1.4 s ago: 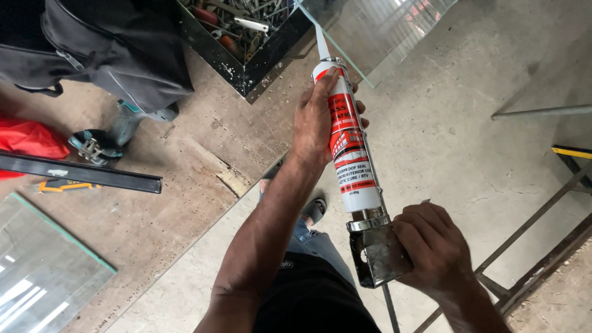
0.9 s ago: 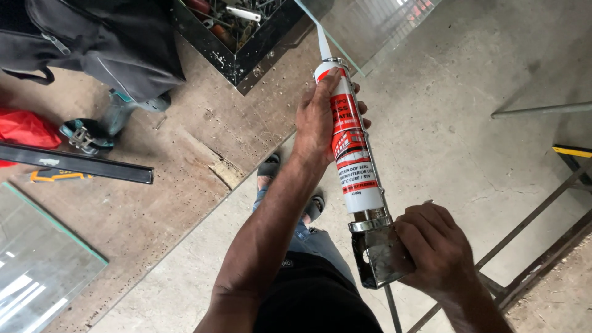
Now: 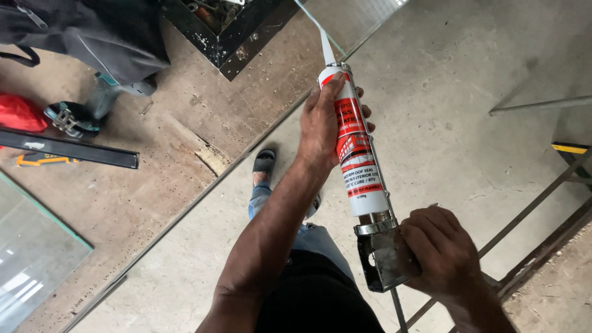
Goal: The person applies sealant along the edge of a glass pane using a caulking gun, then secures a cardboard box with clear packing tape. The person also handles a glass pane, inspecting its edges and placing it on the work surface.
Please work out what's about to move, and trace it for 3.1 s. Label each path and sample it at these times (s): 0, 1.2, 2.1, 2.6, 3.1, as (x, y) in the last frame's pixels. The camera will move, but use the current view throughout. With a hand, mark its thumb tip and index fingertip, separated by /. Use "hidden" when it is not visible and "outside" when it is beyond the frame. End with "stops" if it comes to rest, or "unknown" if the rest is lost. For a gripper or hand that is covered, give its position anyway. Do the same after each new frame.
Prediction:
caulking gun with red and white sealant tube: (362, 178) (389, 208) (173, 144) (161, 147) (122, 122)
left hand: (340, 79)/(348, 82) (362, 108)/(367, 109) (169, 126)/(174, 133) (148, 129)/(158, 135) (120, 107)/(118, 126)
right hand: (400, 231)/(406, 239) (425, 263)/(432, 267) (309, 161)/(303, 138) (373, 177)/(375, 168) (390, 153)/(392, 147)

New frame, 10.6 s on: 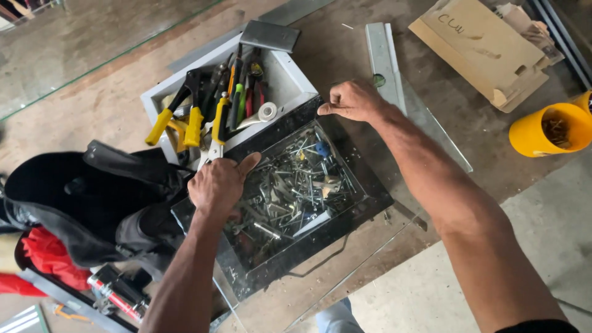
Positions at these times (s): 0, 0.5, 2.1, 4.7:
rectangular glass pane: (319, 208) (332, 196) (352, 175) hidden
left hand: (261, 150)/(238, 176) (268, 148)/(247, 174) (270, 143)/(252, 166) outside
right hand: (316, 110)/(336, 109) (337, 101)/(343, 95) (435, 92)/(446, 100) (277, 256)/(267, 250)

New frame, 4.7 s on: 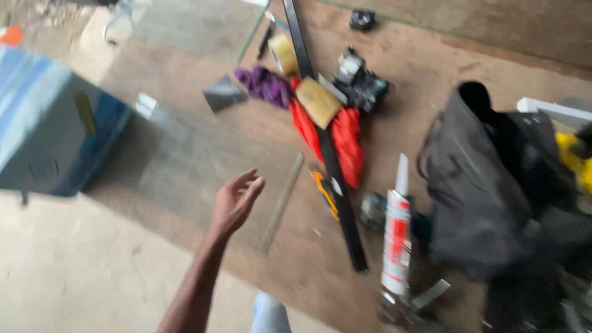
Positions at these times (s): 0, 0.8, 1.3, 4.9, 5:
roll of clear packing tape: (284, 54) (280, 54) (279, 41) hidden outside
left hand: (264, 180)/(256, 172) (281, 50)/(282, 58) (275, 41)/(279, 47) outside outside
right hand: (505, 332)/(495, 315) (295, 62)/(297, 73) (294, 57)/(297, 60) outside outside

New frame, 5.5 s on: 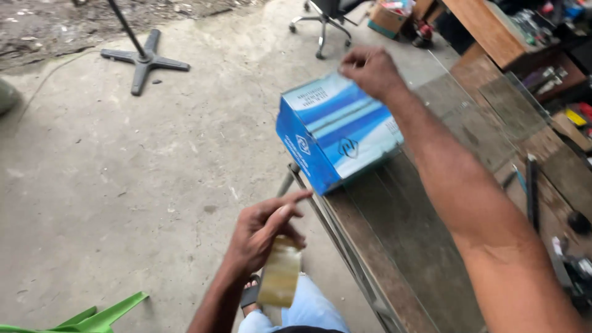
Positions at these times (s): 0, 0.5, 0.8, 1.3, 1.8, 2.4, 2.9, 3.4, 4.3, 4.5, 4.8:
roll of clear packing tape: (280, 272) (283, 135) (272, 118) (274, 116) (267, 113) (259, 110) (260, 120) (259, 110) (256, 108) (253, 106) (264, 116)
left hand: (290, 207)/(301, 220) (292, 89)/(297, 98) (295, 80)/(298, 88) (296, 83)/(297, 89) (289, 78)/(290, 85) (280, 83)/(284, 89) (280, 92)/(280, 95) (284, 84)/(285, 90) (281, 76)/(281, 83) (278, 75)/(279, 81) (296, 82)/(300, 92)
right hand: (341, 70)/(340, 68) (313, 89)/(313, 88) (302, 86)/(303, 81) (306, 89)/(312, 79) (326, 117)/(322, 109) (332, 118)/(331, 102) (351, 117)/(352, 116) (353, 118)/(356, 115) (352, 124)/(351, 111) (355, 120)/(357, 106) (358, 108)/(361, 104)

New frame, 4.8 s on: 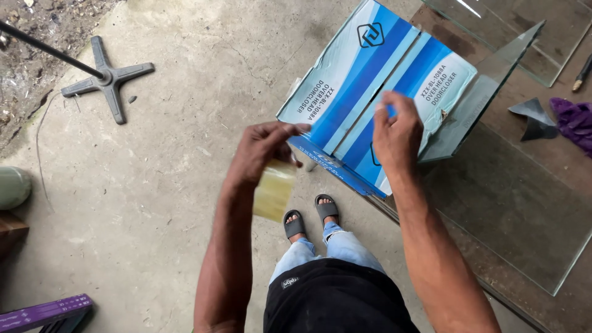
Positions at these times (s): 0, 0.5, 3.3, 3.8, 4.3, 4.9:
roll of clear packing tape: (273, 191) (318, 217) (469, 293) (394, 230) (342, 186) (276, 56)
left hand: (292, 128)/(301, 132) (315, 172)/(343, 134) outside/(568, 273) unknown
right hand: (381, 108)/(382, 98) (339, 151)/(343, 153) unknown

